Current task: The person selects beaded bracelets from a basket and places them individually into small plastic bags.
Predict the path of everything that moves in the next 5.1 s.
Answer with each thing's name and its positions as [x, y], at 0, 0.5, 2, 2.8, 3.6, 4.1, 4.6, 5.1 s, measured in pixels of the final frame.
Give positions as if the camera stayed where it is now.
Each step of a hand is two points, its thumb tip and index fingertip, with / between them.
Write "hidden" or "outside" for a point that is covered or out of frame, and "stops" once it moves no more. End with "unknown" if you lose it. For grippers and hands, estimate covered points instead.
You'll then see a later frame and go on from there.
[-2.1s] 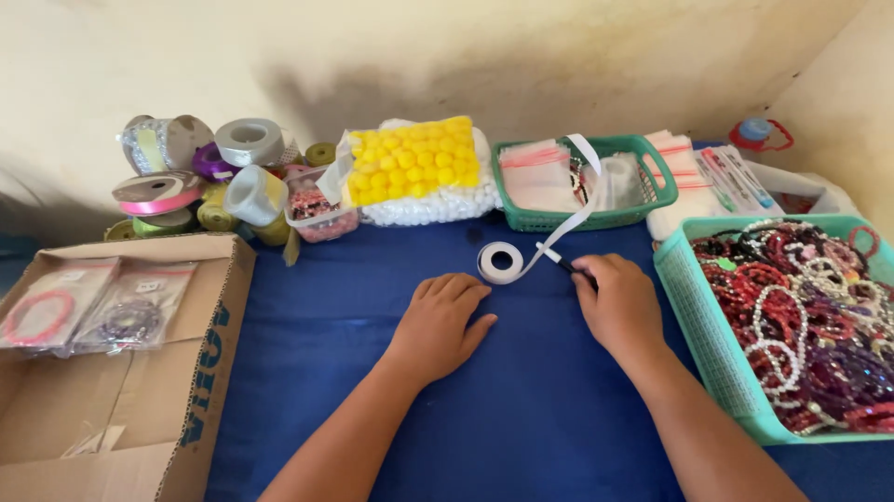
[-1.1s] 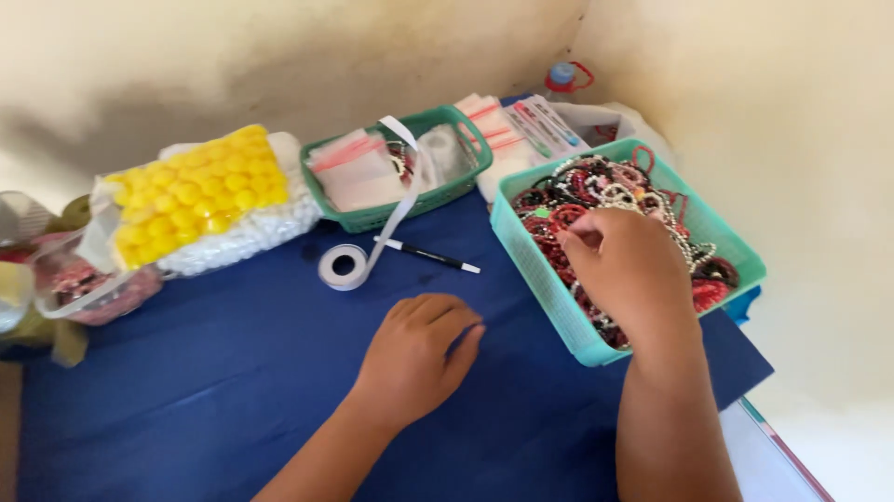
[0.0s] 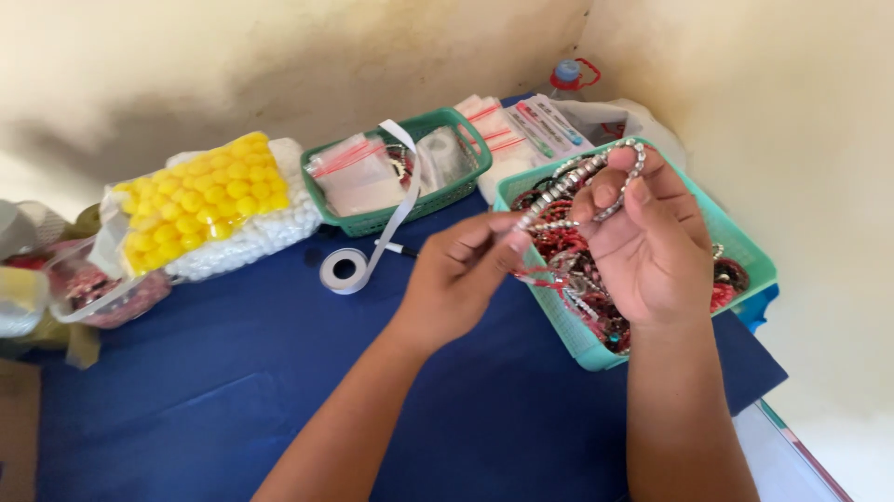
red and silver bead strand bracelet: [576, 209] [355, 302] [323, 373] [317, 361] [324, 349] [296, 357] [343, 368] [325, 363]
left hand: [517, 240]/[535, 228] [320, 276]/[352, 281] [281, 349]/[274, 348] [220, 325]/[226, 313] [302, 355]/[278, 294] [289, 361]/[231, 289] [333, 376]/[311, 301] [320, 381]/[304, 298]
right hand: [640, 188]/[622, 171] [378, 317]/[368, 308] [343, 375]/[341, 360] [362, 350]/[363, 350] [356, 359]/[352, 332] [333, 410]/[315, 381] [369, 345]/[357, 315] [344, 390]/[332, 370]

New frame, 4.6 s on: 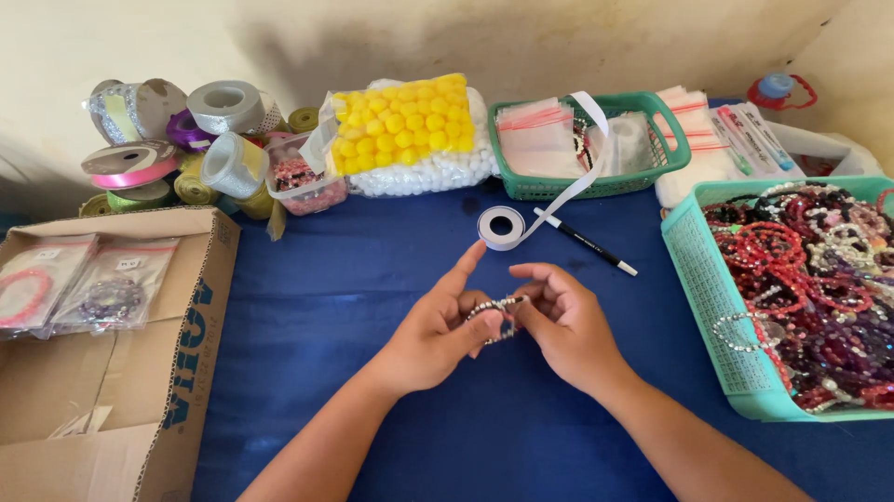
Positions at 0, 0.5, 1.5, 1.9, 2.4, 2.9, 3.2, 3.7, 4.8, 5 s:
red and silver bead strand bracelet: [493, 317] [483, 306] [479, 299] [485, 312] stops
small clear zip bag: hidden hidden hidden hidden hidden [544, 134] [538, 122] [441, 280] [482, 283] [471, 267]
left hand: [495, 319]/[482, 246] [487, 319]/[479, 241] [450, 309]/[466, 294] [457, 319]/[468, 277] [459, 221]/[440, 209] [518, 145]/[512, 132] [499, 133]/[487, 140] [436, 286]/[430, 279] [460, 306]/[465, 297] [459, 303]/[464, 296]
right hand: [518, 304]/[513, 273] [496, 335]/[486, 314] [508, 312]/[499, 303] [532, 321]/[502, 285] [520, 201]/[520, 186] [560, 134]/[570, 118] [578, 103]/[580, 99] [487, 280]/[477, 279] [480, 314]/[481, 303] [471, 322]/[473, 294]

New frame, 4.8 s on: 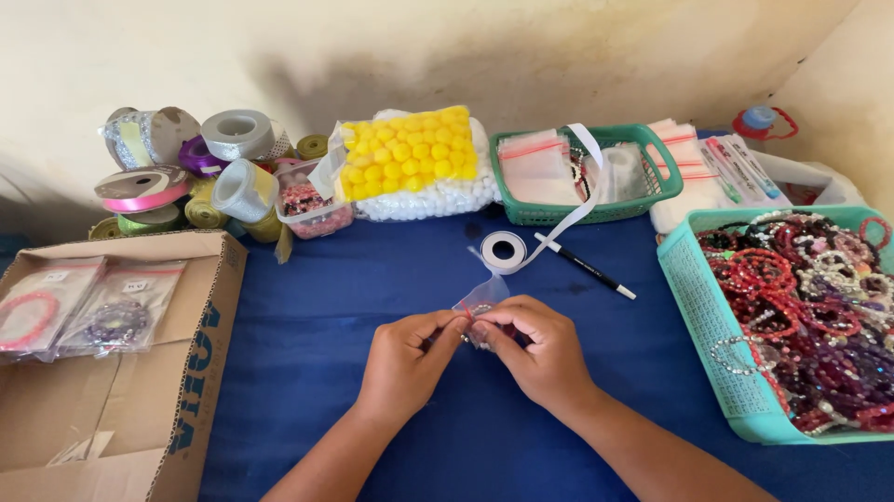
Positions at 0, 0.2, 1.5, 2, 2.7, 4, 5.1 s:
red and silver bead strand bracelet: [483, 332] [483, 332] [478, 327] [476, 333] [463, 340] [469, 328] [451, 342]
small clear zip bag: [482, 301] [471, 285] [425, 333] [405, 327] [429, 338] [413, 340] [421, 345]
left hand: [460, 324]/[465, 314] [459, 321]/[464, 313] [463, 374]/[442, 293] [442, 360]/[418, 290] [466, 373]/[448, 298] [452, 378]/[433, 295] [447, 384]/[443, 308]
right hand: [480, 331]/[480, 320] [471, 339]/[473, 312] [481, 326]/[478, 288] [466, 361]/[477, 315] [470, 354]/[463, 316] [469, 363]/[467, 328] [462, 376]/[456, 338]

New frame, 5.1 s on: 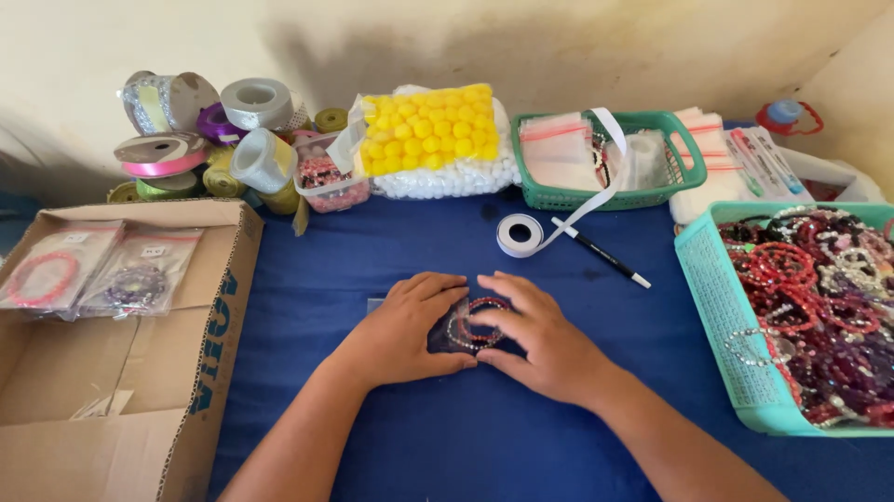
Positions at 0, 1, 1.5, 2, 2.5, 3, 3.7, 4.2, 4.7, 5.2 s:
red and silver bead strand bracelet: [476, 323] [471, 319] [467, 317] [465, 333] [464, 332] [453, 327] [455, 327] [486, 316] [484, 358] [484, 365]
small clear zip bag: [441, 326] [441, 327] [443, 327] [447, 338] [455, 333] [451, 328] [461, 318] [486, 300] [483, 339] [485, 346]
left hand: [466, 365]/[465, 290] [479, 360]/[454, 290] [478, 358]/[450, 283] [483, 371]/[457, 301] [495, 368]/[463, 286] [467, 365]/[450, 292] [477, 347]/[456, 295] [468, 294]/[464, 291] [476, 314]/[484, 312] [465, 298]/[474, 300]
right hand: [482, 358]/[478, 320] [491, 348]/[482, 307] [479, 343]/[478, 291] [478, 350]/[465, 320] [483, 332]/[474, 310] [490, 335]/[483, 316] [479, 346]/[467, 322] [512, 296]/[511, 271] [505, 306]/[495, 299] [506, 310]/[496, 305]

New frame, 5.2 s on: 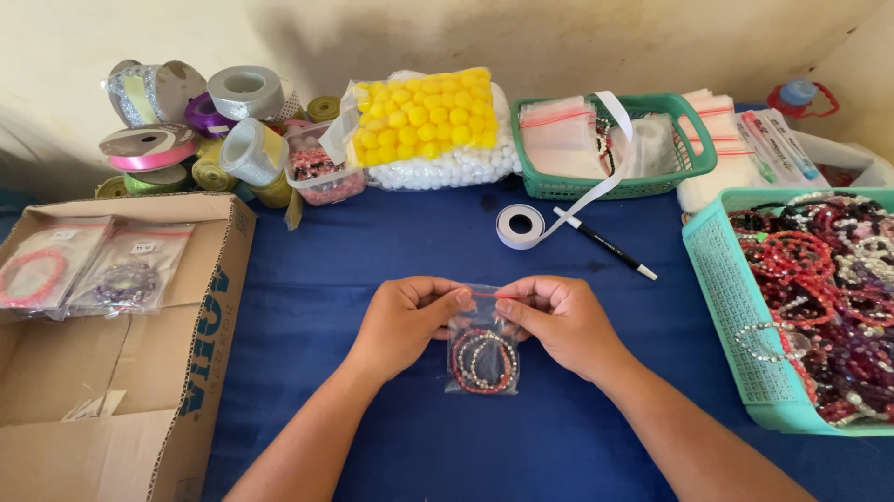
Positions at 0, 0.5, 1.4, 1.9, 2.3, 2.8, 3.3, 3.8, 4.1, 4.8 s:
red and silver bead strand bracelet: [483, 361] [485, 367] [471, 365] [465, 360] [453, 332] [385, 303] [331, 280] stops
small clear zip bag: [483, 342] [484, 346] [473, 345] [469, 339] [454, 312] [376, 244] [332, 266] stops
left hand: [461, 293]/[471, 295] [468, 295]/[474, 301] [459, 293]/[463, 300] [467, 306]/[452, 271] [434, 273]/[404, 225] [419, 289]/[413, 243] [432, 296]/[404, 231] [514, 353]/[513, 300] [599, 371]/[601, 325] [787, 302]/[793, 283]
right hand: [504, 305]/[495, 300] [497, 312]/[487, 301] [503, 303]/[498, 306] [503, 300]/[496, 301] [496, 297]/[508, 261] [523, 277]/[525, 259] [514, 283]/[515, 267] [530, 307]/[536, 283] [763, 242]/[755, 229] [838, 232]/[858, 232]

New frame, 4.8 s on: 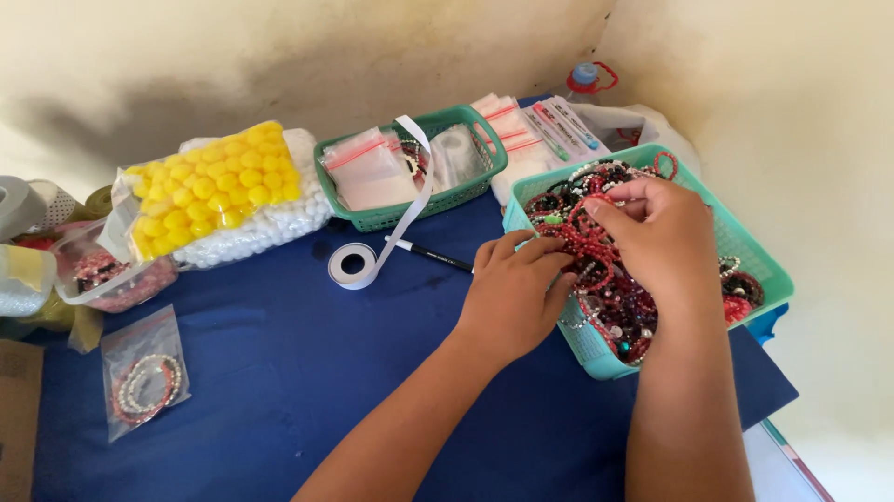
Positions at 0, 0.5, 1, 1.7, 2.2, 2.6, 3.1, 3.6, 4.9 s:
dark red bead bracelet: hidden hidden hidden [556, 257] [503, 251] [365, 328] [331, 380] [322, 379] [322, 379]
small clear zip bag: hidden hidden hidden hidden hidden hidden hidden [364, 169] [292, 310]
left hand: [568, 280]/[569, 261] [562, 267]/[566, 261] [575, 266]/[565, 264] [554, 257]/[553, 257] [502, 264]/[511, 254] [351, 322]/[350, 316] [322, 358]/[311, 352] [312, 350]/[305, 354] [293, 337]/[303, 341]
right hand: [592, 207]/[610, 201] [602, 205]/[615, 194] [609, 200]/[618, 192] [561, 242]/[568, 250] [514, 237]/[503, 235] [386, 322]/[381, 302] [355, 316]/[356, 297] [378, 162]/[387, 139] [291, 387]/[294, 351]

